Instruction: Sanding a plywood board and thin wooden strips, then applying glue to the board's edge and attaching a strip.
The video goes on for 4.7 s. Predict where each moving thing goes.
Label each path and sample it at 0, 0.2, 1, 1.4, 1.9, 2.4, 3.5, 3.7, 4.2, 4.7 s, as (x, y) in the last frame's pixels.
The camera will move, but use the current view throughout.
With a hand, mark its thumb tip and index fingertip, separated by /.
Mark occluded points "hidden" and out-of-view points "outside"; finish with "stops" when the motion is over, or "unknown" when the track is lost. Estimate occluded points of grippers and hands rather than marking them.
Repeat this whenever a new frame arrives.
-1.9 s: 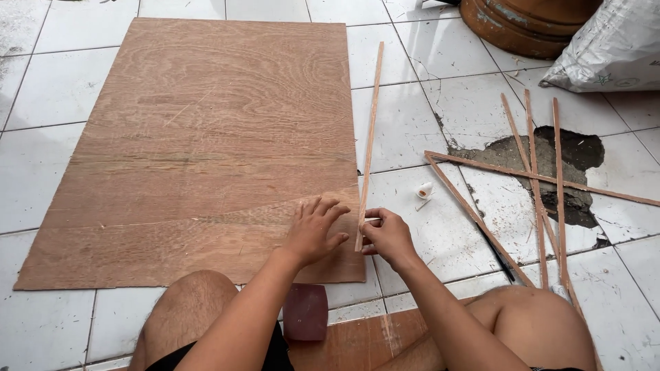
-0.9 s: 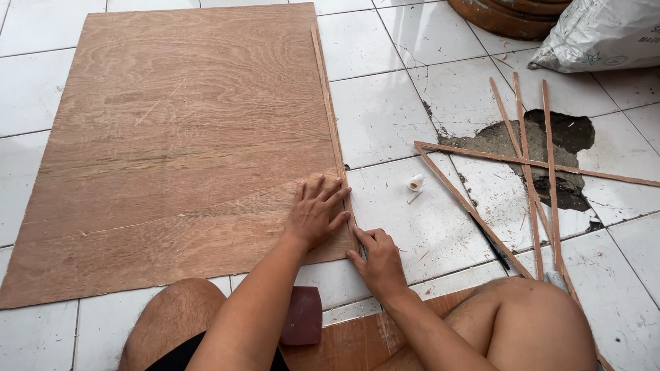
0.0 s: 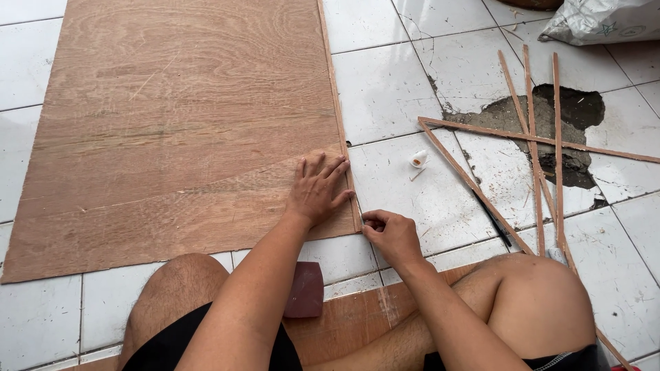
small white glue bottle: (419, 160) (419, 160) (419, 160) (419, 160) (419, 160) (386, 182) (380, 204) (380, 203) (377, 201) (351, 213)
left hand: (348, 195)/(346, 164) (349, 195)/(346, 164) (353, 197)/(349, 166) (353, 193)/(350, 164) (363, 211)/(348, 165) (337, 169)/(346, 171) (354, 205)/(344, 161) (356, 206)/(344, 161) (357, 207)/(346, 161) (347, 177)/(342, 167)
right hand: (366, 232)/(367, 220) (365, 232)/(364, 220) (367, 229)/(364, 213) (365, 228)/(364, 213) (407, 193)/(414, 182) (377, 183)/(380, 190) (373, 206)/(379, 209) (372, 206)/(378, 208) (371, 205)/(376, 206) (347, 220)/(354, 231)

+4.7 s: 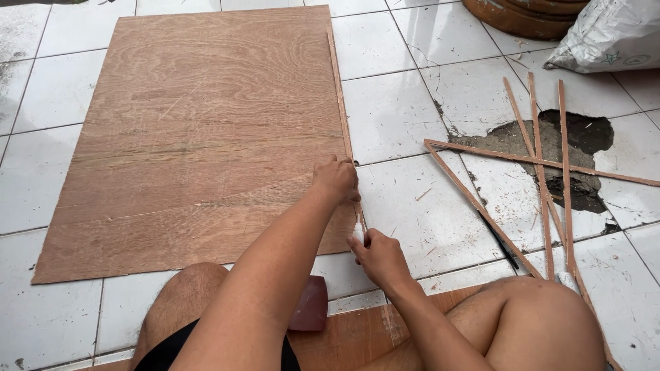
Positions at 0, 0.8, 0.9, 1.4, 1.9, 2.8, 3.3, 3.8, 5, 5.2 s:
small white glue bottle: (359, 233) (356, 233) (354, 233) (354, 232) (356, 242) (353, 249) (355, 250) (354, 253) (401, 211) (401, 211)
left hand: (357, 196)/(352, 187) (355, 200)/(353, 187) (356, 203)/(353, 187) (357, 205)/(352, 187) (359, 210)/(351, 188) (359, 221)/(348, 190) (358, 223)/(348, 191) (358, 228)/(348, 190) (361, 232)/(348, 193) (362, 232)/(351, 193)
right hand: (355, 239)/(362, 250) (355, 235)/(357, 256) (355, 234)/(357, 255) (354, 235)/(355, 257) (355, 243)/(357, 267) (350, 255)/(356, 272) (348, 258)/(357, 270) (350, 260)/(359, 271) (355, 242)/(374, 226) (358, 236)/(374, 226)

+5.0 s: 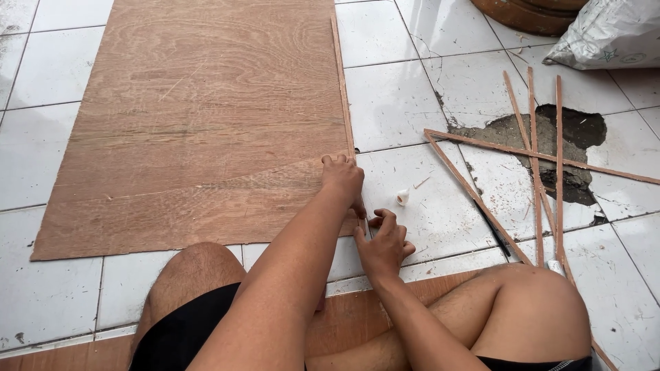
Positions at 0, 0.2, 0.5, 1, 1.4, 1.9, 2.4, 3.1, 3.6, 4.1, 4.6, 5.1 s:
large plywood board: (212, 113) (212, 113) (212, 113) (205, 105) (200, 87) (199, 72) (214, 68) (232, 63) (228, 58) (222, 62) (208, 60) (208, 60)
thin wooden strip: (346, 117) (345, 120) (347, 117) (310, 106) (310, 106) (310, 106) (310, 106) (232, 105) (230, 108) (219, 120) (206, 124) (198, 129)
small white glue bottle: (402, 198) (402, 198) (402, 198) (402, 201) (344, 161) (296, 94) (316, 127) (325, 121) (295, 130) (293, 131) (235, 147) (215, 167)
left hand: (363, 219)/(352, 181) (365, 220)/(355, 182) (367, 218)/(356, 177) (306, 179)/(288, 162) (250, 192)/(247, 166) (200, 150)/(181, 140) (204, 153)/(190, 142) (269, 174)/(251, 152) (275, 188)/(253, 161) (275, 188)/(254, 164) (271, 188)/(253, 170) (268, 189)/(250, 167)
right hand: (358, 229)/(377, 214) (360, 223)/(377, 214) (387, 214)/(411, 213) (392, 201)/(412, 190) (336, 159)/(341, 158) (295, 100)/(302, 101) (313, 130)/(324, 133) (323, 123)/(333, 132) (292, 140)/(298, 141) (291, 143)/(296, 144) (243, 161)/(234, 149) (225, 171)/(214, 169)

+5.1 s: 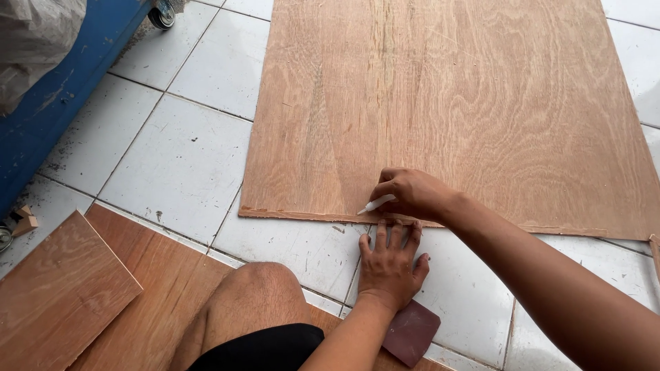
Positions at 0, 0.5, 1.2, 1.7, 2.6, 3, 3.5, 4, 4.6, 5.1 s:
large plywood board: (443, 93) (443, 93) (443, 93) (443, 93) (458, 103) (471, 98) (462, 98) stops
thin wooden strip: (418, 222) (419, 224) (416, 225) (415, 226) (423, 231) (409, 219) (408, 222) (400, 220) stops
small white glue bottle: (377, 203) (379, 205) (412, 208) (453, 211) (498, 208) (510, 216) (507, 222) (509, 228) (519, 210) (486, 218)
left hand: (423, 255)/(415, 221) (422, 257)/(414, 222) (426, 257)/(419, 224) (433, 259)/(430, 226) (450, 261)/(435, 228) (443, 232)/(406, 222) (456, 219)/(408, 221) (456, 219)/(404, 218) (454, 221)/(401, 214) (453, 220)/(399, 214)
right hand: (384, 209)/(373, 201) (383, 207)/(374, 203) (423, 209)/(411, 205) (464, 210)/(450, 207) (499, 218)/(499, 209) (511, 229)/(508, 217) (513, 232)/(512, 222) (512, 239)/(513, 230) (520, 217)/(514, 202) (496, 222)/(486, 213)

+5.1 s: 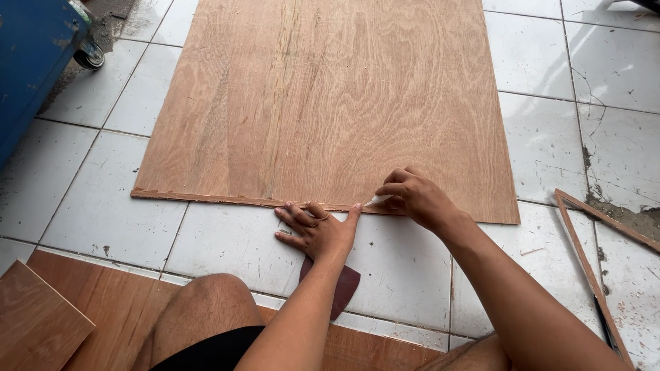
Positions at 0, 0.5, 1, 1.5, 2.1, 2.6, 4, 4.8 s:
thin wooden strip: (296, 204) (296, 203) (281, 199) stops
small white glue bottle: (379, 199) (389, 198) (428, 200) (440, 202) (431, 212) (429, 213) (462, 213) (488, 198)
left hand: (357, 205)/(310, 204) (357, 206)/(310, 205) (339, 201)/(296, 201) (380, 209)/(348, 202) (388, 209)/(346, 198) (390, 209)/(345, 199) (413, 211)/(390, 203) (414, 210)/(391, 204)
right hand: (388, 202)/(380, 195) (393, 204)/(385, 197) (425, 205)/(422, 194) (427, 208)/(425, 195) (428, 211)/(416, 204) (430, 210)/(421, 206) (457, 210)/(446, 207) (475, 198)/(470, 187)

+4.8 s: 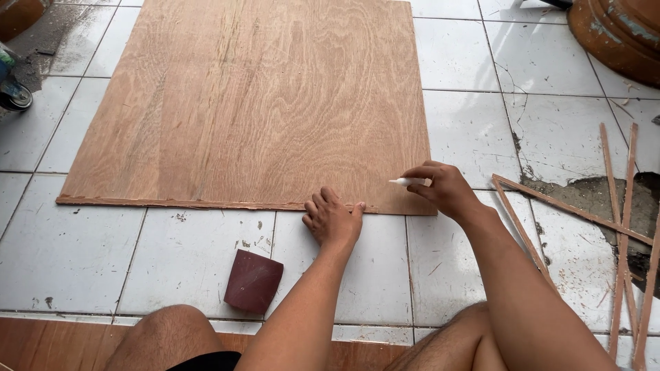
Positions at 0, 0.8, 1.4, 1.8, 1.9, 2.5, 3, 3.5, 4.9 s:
thin wooden strip: (222, 205) (236, 205) (220, 218) stops
small white glue bottle: (408, 181) (476, 170) (474, 169) (486, 170) stops
thin wooden strip: (542, 268) (542, 268) (542, 268) (543, 209) (544, 196) outside (593, 258) (600, 266) (645, 279)
left hand: (359, 205)/(337, 200) (395, 241)/(376, 209) (396, 245)/(378, 209) (393, 250)/(377, 212) (390, 249)/(374, 214) (374, 249)/(359, 219) (372, 252)/(366, 225) (373, 252)/(374, 223) (443, 211)/(435, 213)
right hand: (411, 186)/(406, 177) (464, 176)/(478, 162) (459, 173)/(476, 155) (493, 185)/(496, 171) (520, 193)/(524, 183) (525, 196)/(526, 193) (411, 227)/(410, 221) (423, 234)/(419, 218) (461, 218)/(462, 220)

